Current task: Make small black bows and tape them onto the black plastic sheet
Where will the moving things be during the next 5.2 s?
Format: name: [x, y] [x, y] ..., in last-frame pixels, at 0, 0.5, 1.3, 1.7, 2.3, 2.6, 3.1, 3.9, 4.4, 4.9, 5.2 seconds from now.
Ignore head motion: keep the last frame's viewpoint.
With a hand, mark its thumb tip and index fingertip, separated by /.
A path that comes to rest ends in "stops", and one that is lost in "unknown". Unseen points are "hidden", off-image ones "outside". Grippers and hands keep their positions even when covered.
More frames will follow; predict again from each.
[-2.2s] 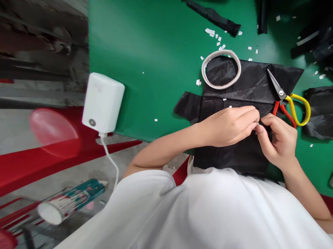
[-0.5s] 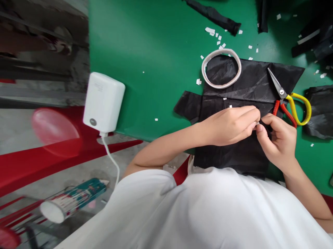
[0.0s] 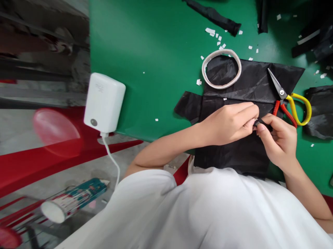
small black ribbon bow: [260, 122] [262, 120] [265, 119] [268, 117] [269, 115] [268, 115] [264, 118] [262, 118] [264, 116] [263, 116] [262, 120]
white tape backing scrap: [250, 109] [242, 97] [242, 97] hidden hidden hidden [243, 97] stops
left hand: [251, 118]/[251, 126] [238, 97]/[241, 99] [238, 110]/[236, 112] [255, 104]/[259, 106] [259, 116]/[258, 110] [259, 133]/[262, 114] [266, 124]/[261, 122] [257, 118]/[260, 117] [259, 123]/[258, 117] [263, 123]/[256, 121] [266, 121]/[256, 119]
right hand: [257, 126]/[257, 133] [261, 123]/[258, 127] [263, 123]/[260, 127] [266, 121]/[262, 126] [268, 120]/[264, 122] [267, 120]/[266, 120] [262, 123]/[266, 124] [262, 123]/[263, 127] [265, 120]/[266, 124] [264, 120]/[267, 125] [262, 123]/[262, 127]

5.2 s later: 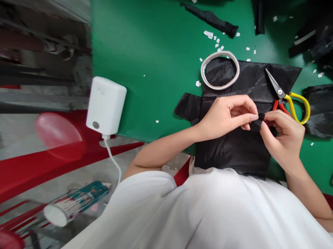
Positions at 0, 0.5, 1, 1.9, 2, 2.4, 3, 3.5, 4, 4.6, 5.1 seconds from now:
white tape roll: [220, 71] [220, 71] [220, 71] [220, 71] [220, 71] [222, 70] [235, 53] [241, 62] [248, 74] [251, 82] [252, 83]
red and yellow scissors: [284, 95] [284, 95] [284, 95] [284, 95] [284, 95] [284, 95] [285, 97] [303, 96] [279, 109] stops
small black ribbon bow: [260, 119] [259, 121] [258, 122] [263, 126] [263, 126] [250, 138] [254, 133] stops
left hand: [264, 121]/[255, 118] [262, 119]/[254, 118] [266, 121]/[253, 119] [263, 108]/[252, 115] [255, 94]/[246, 104] [234, 89]/[229, 82] [242, 80]/[233, 51] [246, 87]/[244, 69] [251, 103]/[251, 83] [250, 110]/[256, 94] [249, 109]/[256, 97]
right hand: [261, 122]/[261, 126] [260, 124]/[258, 124] [262, 124]/[258, 125] [263, 122]/[264, 129] [264, 122]/[265, 130] [246, 136]/[250, 141] [281, 115]/[290, 101] [283, 110]/[299, 103] [262, 121]/[277, 109] [268, 119]/[279, 108] [275, 117]/[279, 109]

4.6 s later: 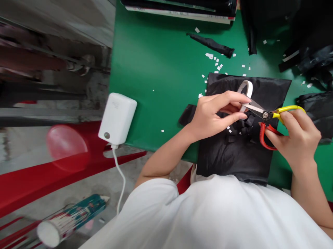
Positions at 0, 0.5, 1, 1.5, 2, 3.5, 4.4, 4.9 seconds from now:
white tape roll: [245, 95] [245, 96] [245, 96] [243, 93] [217, 83] stops
red and yellow scissors: [270, 116] [271, 116] [271, 117] [275, 113] [280, 103] stops
left hand: [246, 118]/[251, 105] [245, 118]/[251, 107] [244, 117]/[249, 110] [244, 113]/[247, 111] [225, 96]/[232, 84] [252, 126]/[254, 122] [257, 131]/[256, 131] [260, 130]/[252, 116]
right hand: [265, 126]/[273, 115] [271, 123]/[273, 116] [273, 123]/[276, 118] [277, 119]/[279, 117] [278, 116]/[286, 106] [254, 136]/[259, 128] [259, 130]/[261, 134] [259, 129]/[260, 129]

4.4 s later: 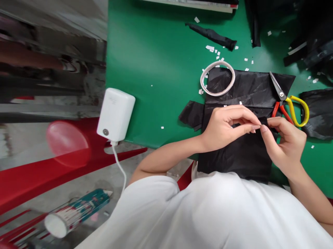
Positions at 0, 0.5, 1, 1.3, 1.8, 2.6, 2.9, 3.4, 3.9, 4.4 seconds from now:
left hand: [260, 128]/[259, 128] [264, 128]/[255, 113] [266, 129]/[248, 114] [265, 129]/[247, 115] [266, 127]/[248, 116] [262, 121]/[252, 124] [260, 125]/[252, 128] [266, 130]/[254, 128] [261, 127]/[256, 128] [261, 128]/[255, 131]
right hand: [262, 127]/[264, 131] [262, 126]/[263, 126] [262, 126]/[259, 122] [261, 127]/[257, 120] [259, 128]/[255, 125] [259, 125]/[258, 127] [259, 126]/[260, 130] [261, 126]/[261, 131] [261, 127]/[263, 134] [260, 126]/[265, 125]

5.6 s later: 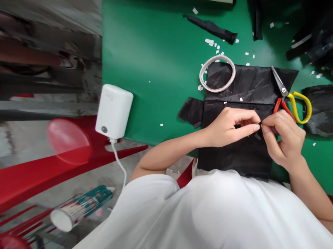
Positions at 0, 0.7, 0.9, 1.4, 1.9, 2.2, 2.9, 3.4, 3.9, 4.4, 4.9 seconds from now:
left hand: [265, 130]/[256, 132] [265, 131]/[258, 134] [263, 128]/[257, 127] [262, 128]/[257, 128] [259, 126]/[259, 129] [258, 126]/[258, 129] [259, 129]/[255, 133] [257, 125]/[257, 130] stops

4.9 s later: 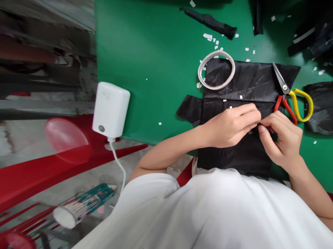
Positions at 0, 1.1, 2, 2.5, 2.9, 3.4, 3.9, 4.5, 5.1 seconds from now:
left hand: [256, 124]/[256, 130] [259, 126]/[253, 133] [260, 124]/[257, 125] [261, 121]/[255, 124] [258, 124]/[255, 127] [260, 129]/[255, 130] stops
right hand: [260, 128]/[261, 134] [260, 129]/[262, 137] [262, 123]/[263, 131] [262, 123]/[266, 128] [260, 124]/[258, 129] [259, 128]/[259, 134] [259, 130]/[259, 136] stops

